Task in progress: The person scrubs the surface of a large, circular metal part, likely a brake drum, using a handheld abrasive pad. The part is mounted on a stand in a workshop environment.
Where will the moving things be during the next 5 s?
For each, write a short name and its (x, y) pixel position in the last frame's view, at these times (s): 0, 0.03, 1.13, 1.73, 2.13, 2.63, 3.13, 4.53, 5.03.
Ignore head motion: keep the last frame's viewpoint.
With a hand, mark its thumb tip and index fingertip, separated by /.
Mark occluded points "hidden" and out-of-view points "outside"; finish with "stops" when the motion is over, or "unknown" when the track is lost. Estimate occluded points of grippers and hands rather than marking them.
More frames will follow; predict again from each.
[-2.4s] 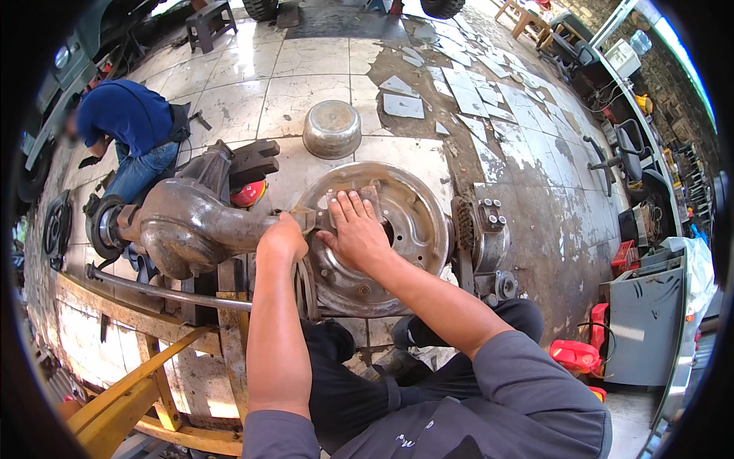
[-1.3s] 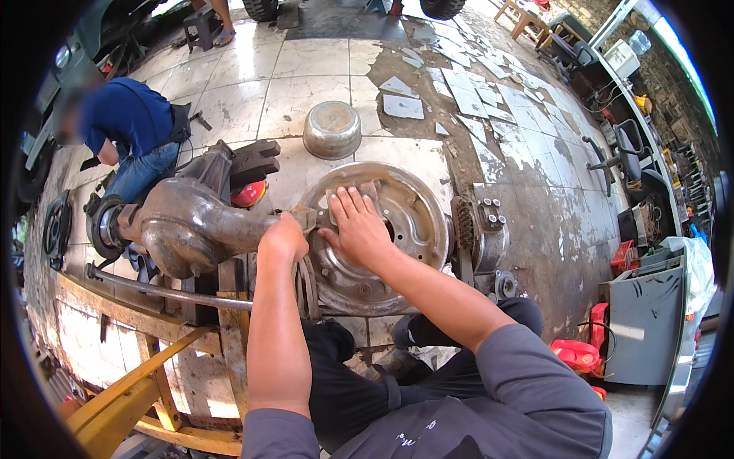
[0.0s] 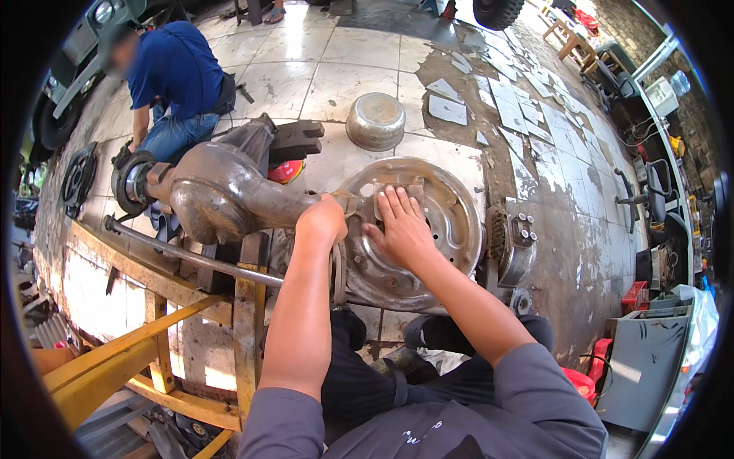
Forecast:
gray-brown sandpaper sheet: hidden hidden (395, 197) (396, 191) (401, 196) (402, 190) (399, 183) (386, 184) (387, 189)

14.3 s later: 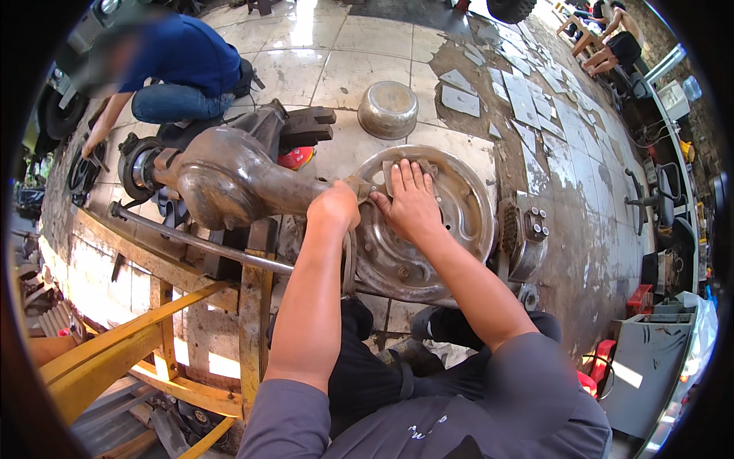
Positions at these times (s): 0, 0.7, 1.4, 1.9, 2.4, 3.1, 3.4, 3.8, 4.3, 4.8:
gray-brown sandpaper sheet: (407, 177) (408, 177) (398, 178) (406, 191) (414, 203) (406, 215) (398, 182) (390, 195) (396, 185) (398, 184)

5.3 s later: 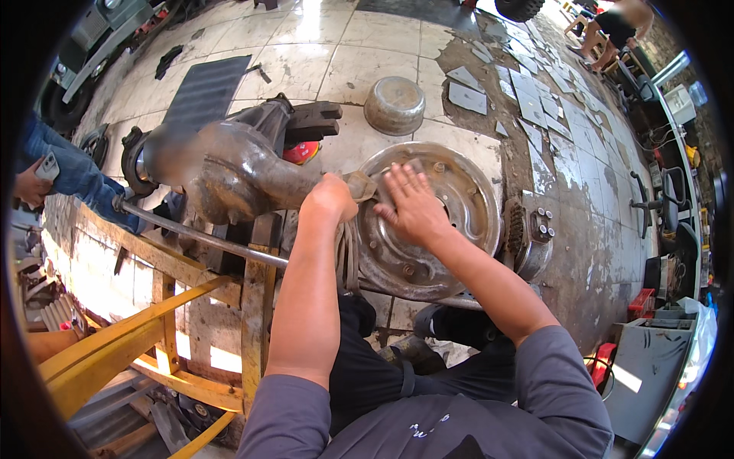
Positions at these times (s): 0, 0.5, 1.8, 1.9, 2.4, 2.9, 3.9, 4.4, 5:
left hand: (343, 208)/(329, 197) (352, 223)/(338, 221) (348, 227)/(334, 223) (348, 224)/(336, 221) stops

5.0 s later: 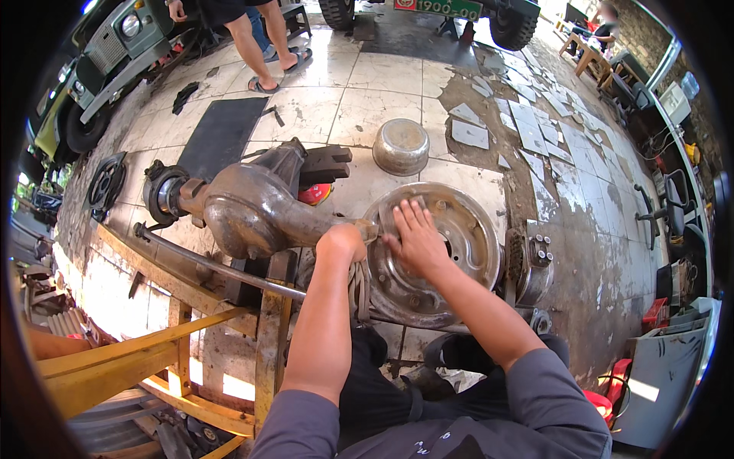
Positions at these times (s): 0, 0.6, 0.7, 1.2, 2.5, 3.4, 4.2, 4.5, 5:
gray-brown sandpaper sheet: (406, 215) (412, 225) (413, 212) (417, 220) (416, 216) (400, 221) (413, 192) (420, 183) (392, 200)
right hand: (385, 239)/(399, 208) (391, 246)/(410, 215) (388, 236)/(409, 205) (393, 243)/(414, 211) (393, 239)/(413, 208) (383, 242)/(399, 210) (391, 210)/(402, 182) (398, 203)/(422, 176) (379, 221)/(394, 190)

